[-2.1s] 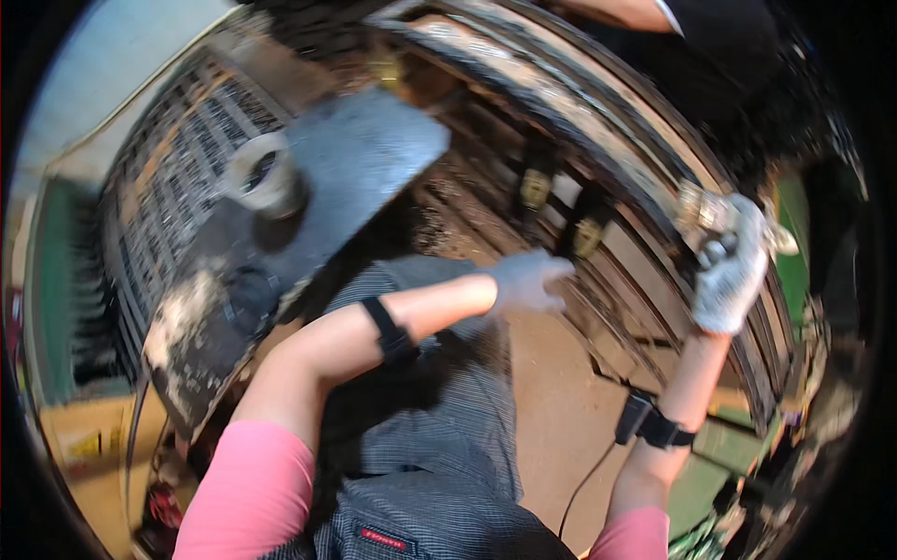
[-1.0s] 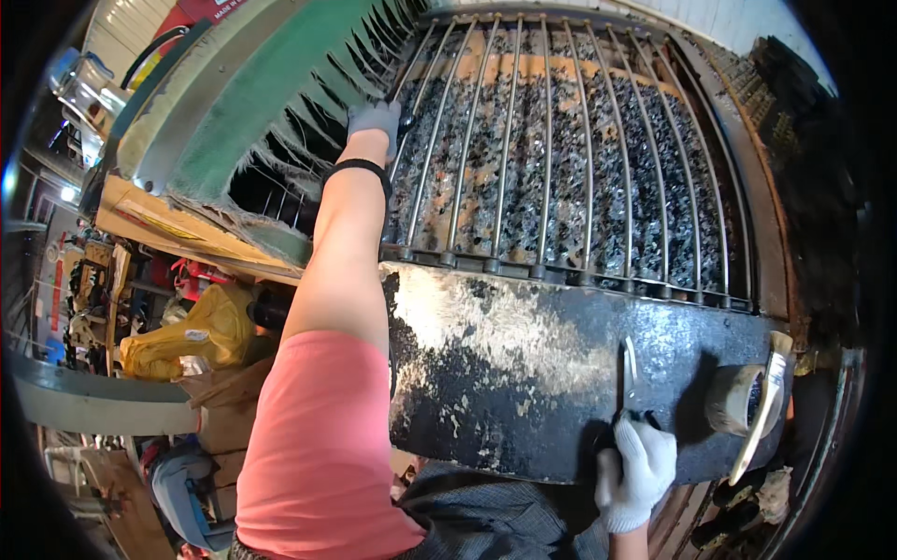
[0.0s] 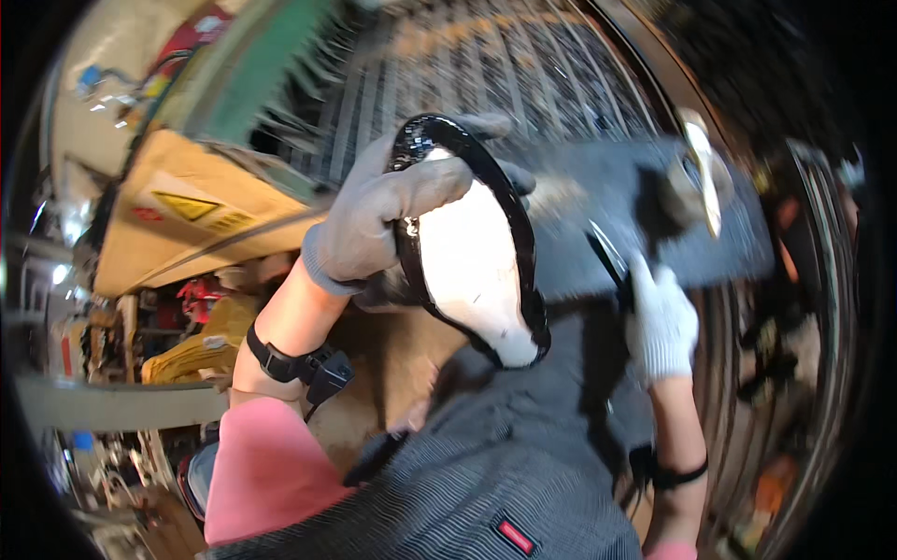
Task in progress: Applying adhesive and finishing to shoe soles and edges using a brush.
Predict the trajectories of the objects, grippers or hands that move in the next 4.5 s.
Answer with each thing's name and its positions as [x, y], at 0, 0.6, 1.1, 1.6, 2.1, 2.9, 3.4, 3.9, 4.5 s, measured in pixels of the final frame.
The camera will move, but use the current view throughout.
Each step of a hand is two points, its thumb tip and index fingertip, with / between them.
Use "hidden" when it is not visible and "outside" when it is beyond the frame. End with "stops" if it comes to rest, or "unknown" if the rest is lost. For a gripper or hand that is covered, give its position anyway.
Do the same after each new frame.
wooden-handled paintbrush: [702, 168] [702, 168] [702, 168] [702, 168] [697, 169] [808, 131] [763, 330] [733, 314] [715, 460]
black-handled scissors: [619, 273] [608, 407] [582, 432] [622, 261] [580, 221] stops
glossy black shoe with white underside: [469, 245] [572, 350] [572, 348] [596, 327] [579, 330] [576, 340] [619, 365] [658, 388] [673, 397]
left hand: [464, 174]/[501, 134] [559, 284]/[580, 285] [565, 276]/[590, 279] [589, 350]/[600, 293] [588, 329]/[617, 290] [592, 331]/[613, 280] [620, 343]/[635, 304] [640, 357]/[660, 336] [661, 359]/[691, 337]
right hand: [641, 307]/[641, 258] [591, 429]/[598, 413] [587, 440]/[593, 432] [629, 289]/[646, 266] [703, 165]/[688, 155] [790, 115]/[777, 100] [782, 339]/[772, 319] [728, 302]/[723, 305] [714, 446]/[720, 450]

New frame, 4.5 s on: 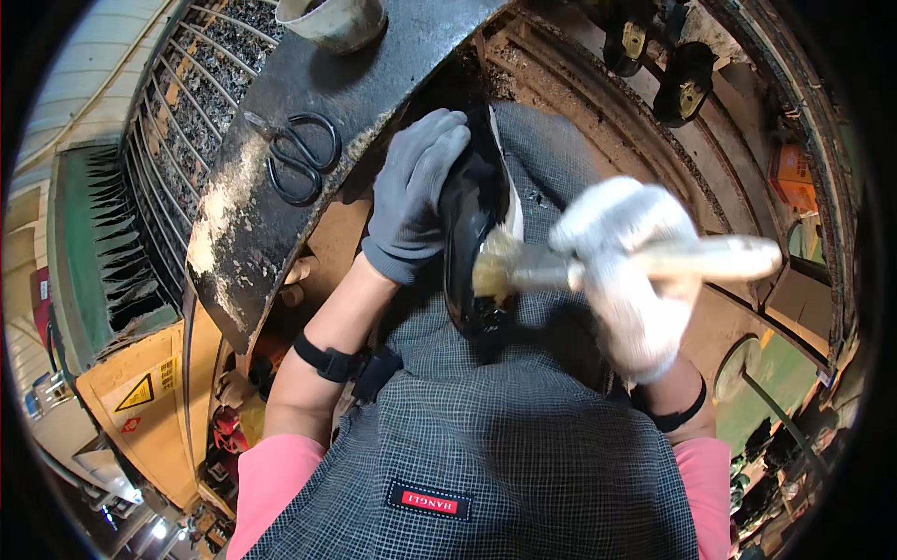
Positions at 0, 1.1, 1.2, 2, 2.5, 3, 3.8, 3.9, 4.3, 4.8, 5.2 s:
wooden-handled paintbrush: [624, 263] [623, 4] [630, 26] [681, 200] [688, 157] [689, 91] hidden hidden hidden outside [308, 5]
glossy black shoe with white underside: [481, 224] [485, 179] [489, 185] [507, 180] [513, 177] [558, 194] [629, 28] stops
left hand: [475, 180]/[467, 132] [461, 242]/[468, 134] [464, 225]/[472, 129] [446, 102]/[535, 119] [457, 105]/[558, 109] [501, 133]/[560, 152] [634, 69]/[623, 42] [641, 109]/[631, 71] [368, 215]/[346, 161] [337, 229]/[266, 175] [343, 227]/[282, 178]
right hand: [587, 252]/[608, 249] outside [578, 8]/[567, 18] [625, 236]/[637, 226] [643, 181]/[648, 167] [651, 97]/[656, 90] unknown

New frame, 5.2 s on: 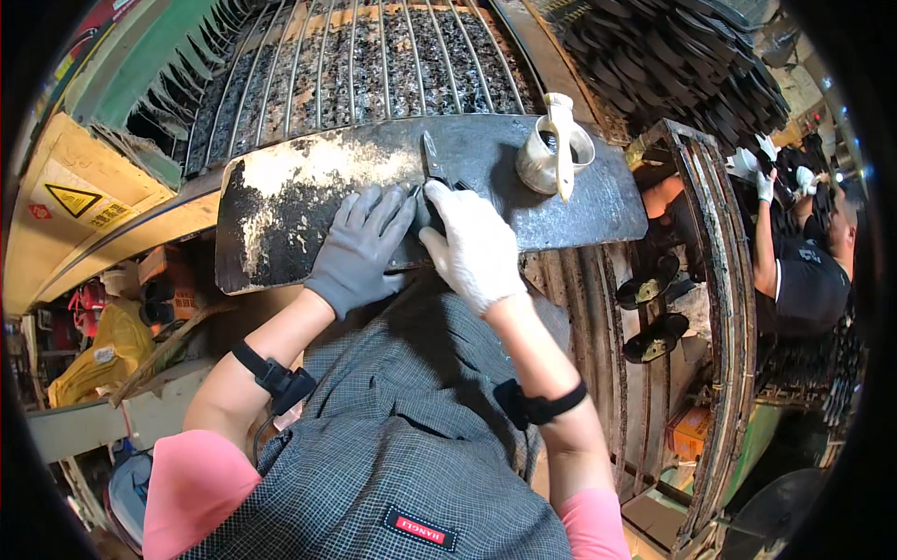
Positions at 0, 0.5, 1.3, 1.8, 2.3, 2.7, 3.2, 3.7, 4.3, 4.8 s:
black-handled scissors: [436, 189] [597, 308] [544, 364] [508, 349] [518, 339] [538, 364] [513, 348] [499, 324] stops
left hand: [403, 273]/[407, 201] [486, 295]/[499, 274] [432, 155]/[497, 184] [459, 265]/[507, 295] [488, 281]/[516, 327] [526, 392]/[529, 377] [518, 310]/[528, 326] [497, 333]/[499, 331] [500, 326]/[503, 329] [501, 327]/[503, 332]
right hand: [441, 222]/[439, 190] [591, 295]/[597, 291] [532, 361]/[531, 355] [509, 375]/[527, 347] [520, 369]/[534, 340] [520, 375]/[543, 349] [521, 367]/[533, 339] [499, 353]/[513, 328] stops

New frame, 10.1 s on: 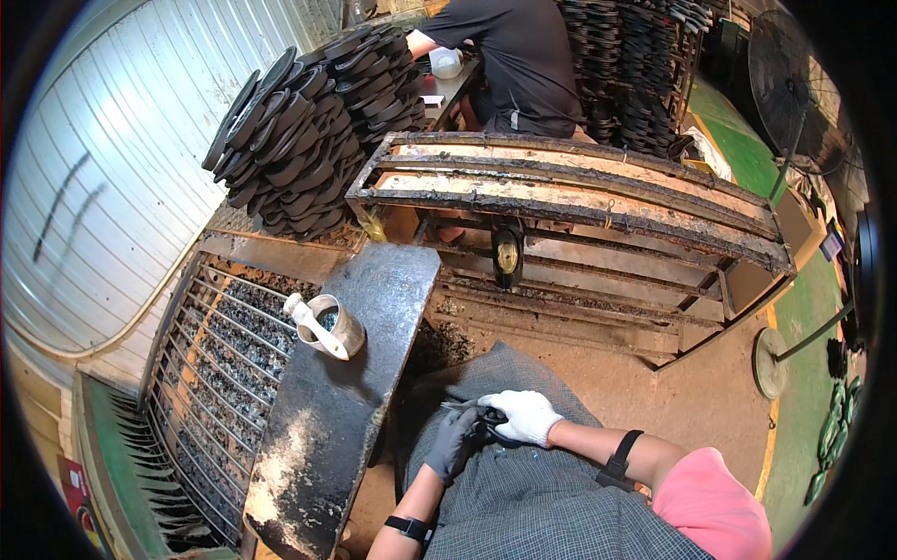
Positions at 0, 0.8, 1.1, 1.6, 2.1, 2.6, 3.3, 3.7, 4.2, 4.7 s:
black-handled scissors: [479, 412] [480, 411] [456, 475] [413, 549] [479, 367] [470, 399] [489, 390] [498, 388] [486, 382] [487, 378]
left hand: [474, 410]/[486, 405] [477, 410]/[486, 409] [495, 436]/[502, 424] [512, 439]/[513, 418] [471, 407]/[482, 402] [479, 407]/[482, 396] [434, 382]/[449, 372] [468, 386]/[480, 383] [394, 392]/[406, 372] [401, 371]/[420, 359]
right hand: [493, 423]/[482, 402] [494, 423]/[484, 403] [473, 485]/[440, 472] outside/[399, 557] [485, 388]/[485, 362] [484, 410]/[479, 393] [493, 390]/[484, 370] stops

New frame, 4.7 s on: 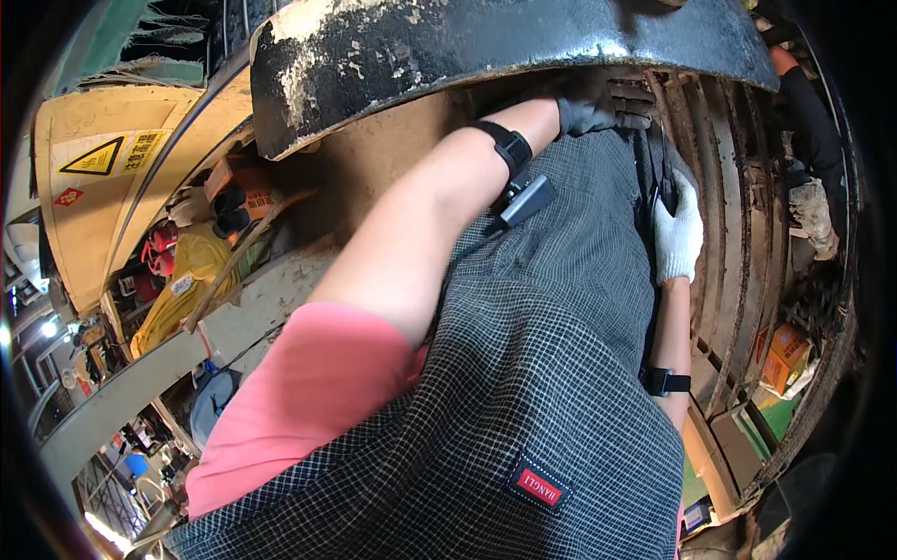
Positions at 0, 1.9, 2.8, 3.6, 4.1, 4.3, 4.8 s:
black-handled scissors: [663, 175] [669, 172] [695, 195] hidden hidden hidden hidden
left hand: [631, 64]/[644, 82] [647, 167]/[646, 170] [635, 121]/[668, 88] [539, 60]/[549, 37] [538, 60]/[558, 29] [537, 68]/[559, 37] [514, 88]/[538, 48]
right hand: [659, 193]/[676, 172] [659, 191]/[676, 178] [680, 200]/[699, 190] [648, 127]/[654, 121] [684, 143]/[677, 146] [668, 113]/[654, 123] [655, 128]/[646, 132]

